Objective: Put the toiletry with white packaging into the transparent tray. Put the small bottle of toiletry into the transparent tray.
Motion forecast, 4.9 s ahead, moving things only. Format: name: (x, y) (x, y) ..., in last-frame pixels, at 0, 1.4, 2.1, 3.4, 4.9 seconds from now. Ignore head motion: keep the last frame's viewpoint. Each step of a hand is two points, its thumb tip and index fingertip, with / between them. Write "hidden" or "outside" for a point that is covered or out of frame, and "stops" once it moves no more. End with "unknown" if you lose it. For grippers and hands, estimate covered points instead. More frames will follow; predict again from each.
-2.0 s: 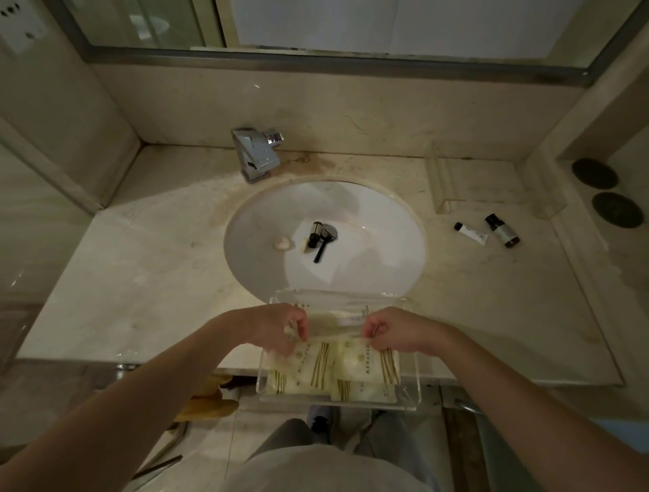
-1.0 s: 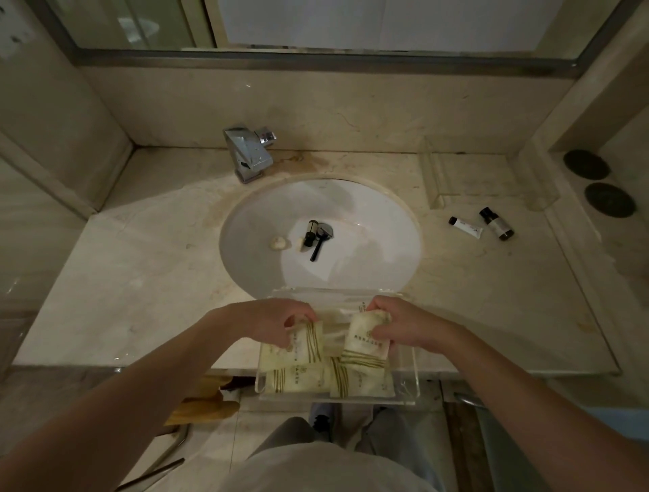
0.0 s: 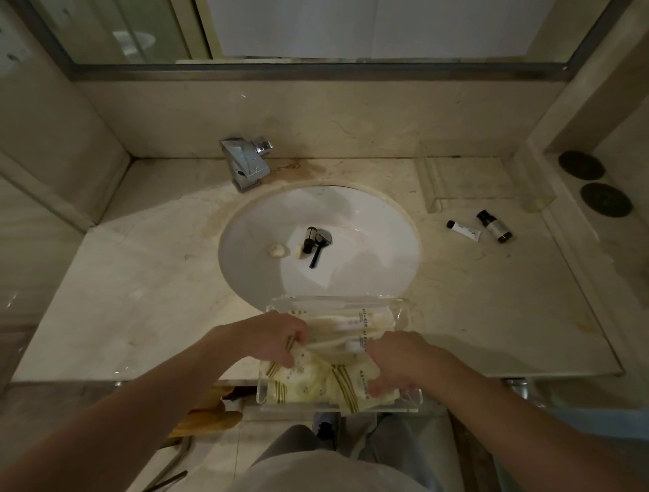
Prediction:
small dark bottle: (309, 240) (309, 240) (309, 240) (312, 234) (318, 256)
small dark bottle: (496, 227) (496, 227) (496, 227) (489, 223) (377, 260)
left hand: (292, 363)/(302, 343) (296, 374)/(302, 353) (391, 288)/(373, 287) (328, 243)/(319, 248) (327, 258)/(333, 242)
right hand: (370, 392)/(378, 362) (365, 336)/(370, 336) (398, 285)/(401, 287) (479, 236)/(472, 236) (387, 260)/(388, 252)

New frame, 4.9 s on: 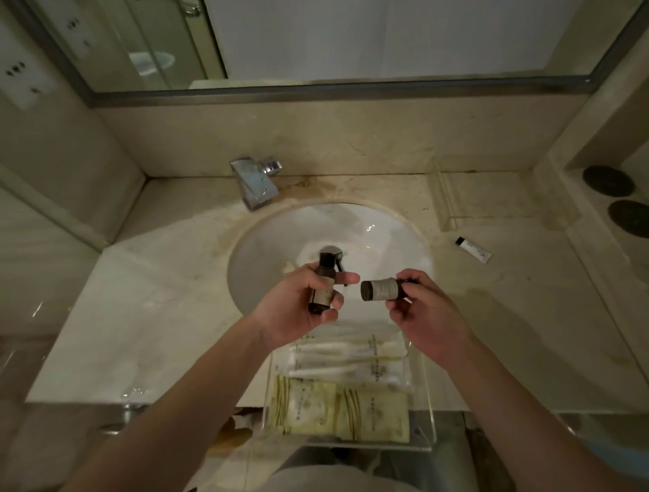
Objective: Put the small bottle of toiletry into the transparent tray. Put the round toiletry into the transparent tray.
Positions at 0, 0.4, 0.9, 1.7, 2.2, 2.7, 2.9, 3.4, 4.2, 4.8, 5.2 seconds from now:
small dark bottle: (323, 285) (318, 310) (327, 332) (315, 358) (315, 379) (314, 376) (314, 376) (317, 382) (316, 362) stops
small dark bottle: (385, 289) (378, 299) (373, 317) (368, 359) (357, 379) (354, 376) (353, 376) (353, 385) (353, 363) (365, 366) (365, 366)
left hand: (333, 288)/(339, 270) (322, 310)/(331, 294) (331, 349)/(345, 325) (317, 370)/(325, 350) (319, 385)/(322, 368) (318, 384)/(317, 373) (319, 384)/(319, 371) (318, 398)/(319, 390) (324, 379)/(320, 354) (285, 267)/(282, 262) (289, 274)/(286, 264)
right hand: (396, 288)/(398, 280) (395, 293)/(389, 289) (378, 327)/(371, 301) (360, 370)/(362, 354) (353, 396)/(352, 368) (352, 386)/(357, 376) (352, 384)/(357, 374) (348, 393)/(356, 383) (346, 366)/(349, 354) (330, 270)/(328, 267) (316, 273)/(305, 256)

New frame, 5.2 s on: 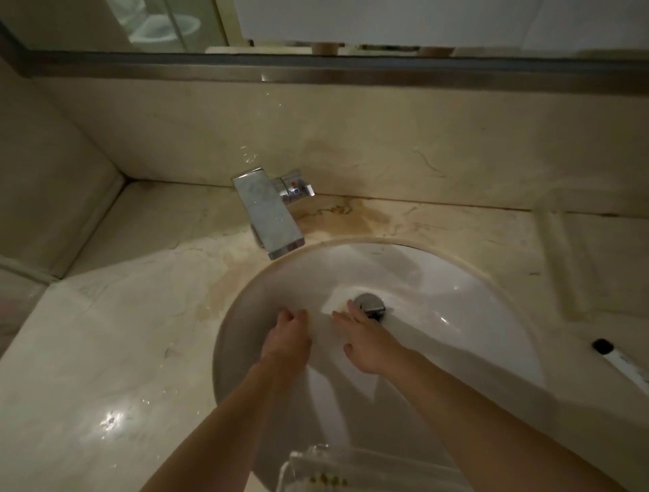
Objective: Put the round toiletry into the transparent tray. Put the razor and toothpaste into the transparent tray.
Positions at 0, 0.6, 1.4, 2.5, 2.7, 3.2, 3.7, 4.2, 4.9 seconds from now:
round white soap: (317, 334) (333, 343) outside outside outside outside outside stops
round white soap: (347, 326) (352, 343) outside outside outside outside outside stops
black razor: (377, 314) (377, 314) (377, 314) (377, 314) (377, 314) (377, 314) (377, 314) (369, 314) (380, 329)
small white toothpaste tube: (623, 364) (623, 364) (623, 364) (623, 364) (623, 364) (623, 364) (623, 364) (620, 358) (565, 384)
left hand: (308, 338)/(305, 318) (327, 345)/(331, 336) outside outside outside outside outside/(484, 474) (412, 365)/(398, 344) (384, 354)/(382, 346)
right hand: (348, 343)/(333, 310) (353, 343)/(350, 337) outside/(461, 479) outside outside outside outside (578, 393)/(595, 353) (568, 405)/(571, 367)

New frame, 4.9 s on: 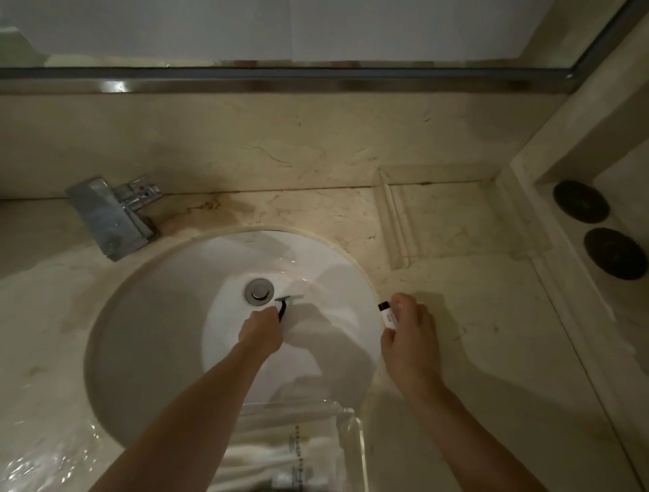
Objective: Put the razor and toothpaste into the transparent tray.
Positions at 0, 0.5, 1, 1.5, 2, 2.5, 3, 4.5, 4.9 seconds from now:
transparent tray: (284, 456) (284, 456) (284, 456) (284, 456) (284, 456) (284, 456) (284, 456) (284, 456) (268, 474)
black razor: (283, 308) (263, 319) (198, 411) (165, 475) outside outside outside outside outside
small white toothpaste tube: (389, 317) (329, 341) outside outside outside stops
left hand: (270, 327)/(271, 321) (239, 353)/(255, 343) (146, 442)/(173, 450) outside outside outside outside outside outside
right hand: (390, 332)/(390, 303) (326, 325)/(323, 324) outside/(249, 486) outside outside outside outside (300, 431)/(300, 425) (358, 442)/(365, 454)

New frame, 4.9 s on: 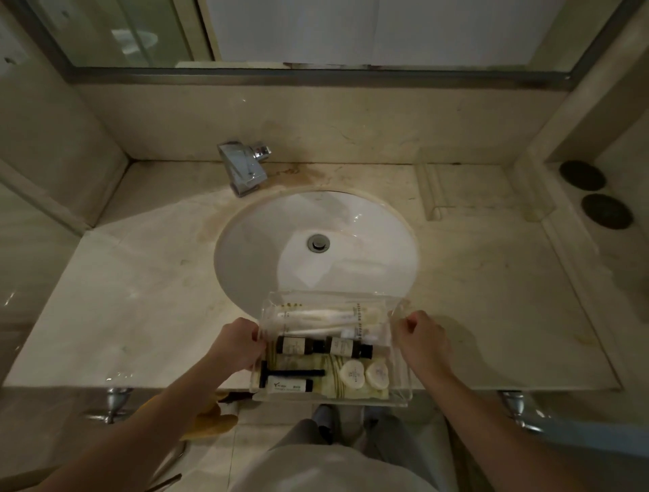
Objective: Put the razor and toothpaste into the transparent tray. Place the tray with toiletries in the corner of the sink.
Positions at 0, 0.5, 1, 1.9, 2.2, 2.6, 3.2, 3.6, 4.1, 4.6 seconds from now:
transparent tray: (331, 348) (378, 327) (458, 287) (462, 262) (450, 256) (455, 240) (456, 239) (456, 230) (457, 226) (457, 223)
cream striped sachet: (293, 364) (355, 333) (457, 278) (470, 240) (456, 236) (461, 217) (463, 218) (466, 210) (467, 207) (467, 203)
cream striped sachet: (355, 381) (399, 365) (476, 324) (479, 292) (468, 285) (470, 265) (469, 266) (469, 258) (468, 254) (467, 251)
small dark bottle: (299, 346) (348, 323) (431, 278) (440, 248) (427, 245) (432, 227) (432, 229) (432, 223) (432, 217) (433, 212)
small dark bottle: (348, 348) (398, 331) (481, 290) (484, 260) (471, 254) (475, 236) (474, 237) (473, 231) (474, 228) (473, 224)
round white soap: (353, 373) (399, 356) (479, 315) (480, 282) (468, 276) (471, 256) (471, 257) (472, 249) (474, 246) (473, 242)
round white soap: (377, 375) (426, 361) (506, 322) (505, 289) (493, 282) (494, 262) (492, 263) (490, 254) (490, 251) hidden
black razor: (292, 372) (340, 348) (424, 299) (431, 264) (419, 261) (424, 242) (428, 245) (430, 236) (431, 233) (431, 228)
small white toothpaste tube: (289, 384) (343, 355) (436, 301) (444, 262) (432, 259) (437, 239) (439, 242) (440, 233) stops
left hand: (256, 341)/(264, 351) (304, 316)/(311, 324) (394, 267)/(398, 273) (405, 232)/(405, 242) (390, 234)/(391, 243) (403, 212)/(401, 225) (432, 221)/(412, 232) (433, 217)/(405, 226) (433, 216)/(403, 220) (432, 213)/(403, 213)
right hand: (400, 317)/(404, 327) (449, 321)/(449, 333) (531, 293)/(527, 297) (530, 268)/(524, 273) (517, 257)/(509, 263) (517, 245)/(513, 250) (501, 242)/(502, 260) (493, 238)/(512, 253) (487, 231)/(514, 252) (488, 233)/(513, 251)

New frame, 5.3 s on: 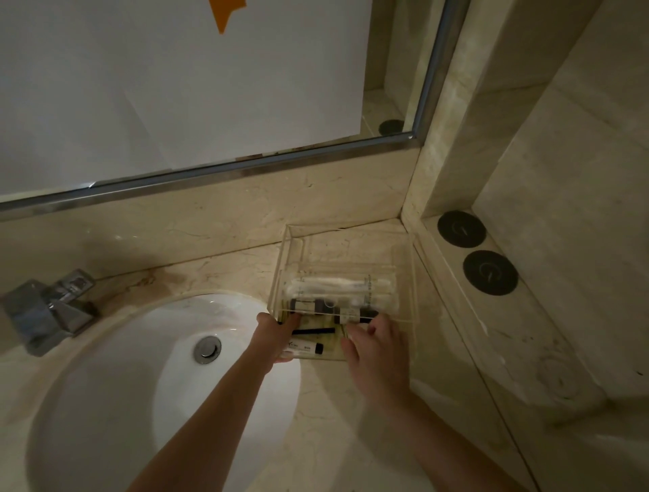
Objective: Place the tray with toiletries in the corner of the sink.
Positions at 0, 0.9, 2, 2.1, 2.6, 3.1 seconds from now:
transparent tray: (340, 311) (340, 306) (344, 280) (345, 277) (345, 267) (355, 260)
cream striped sachet: (314, 324) (312, 318) (312, 293) (312, 291) (314, 280) (328, 276)
cream striped sachet: (342, 333) (347, 333) (350, 304) (350, 300) (353, 288) (369, 274)
small dark bottle: (310, 305) (311, 303) (315, 280) (316, 276) (318, 266) (332, 261)
small dark bottle: (355, 315) (356, 307) (358, 281) (357, 278) (359, 267) (371, 254)
black razor: (309, 331) (310, 324) (311, 300) (311, 297) (316, 286) (334, 281)
small white toothpaste tube: (303, 348) (305, 341) (310, 313) (310, 309) (313, 299) (336, 291)
left hand: (299, 312)/(280, 318) (299, 309)/(285, 321) (298, 315)/(279, 306) (299, 318)/(276, 300) (311, 308)/(292, 294) (337, 307)/(313, 299)
right hand: (347, 341)/(350, 335) (356, 364)/(359, 322) (356, 334)/(361, 294) (357, 331)/(362, 295) (368, 316)/(370, 291) (388, 293)/(381, 272)

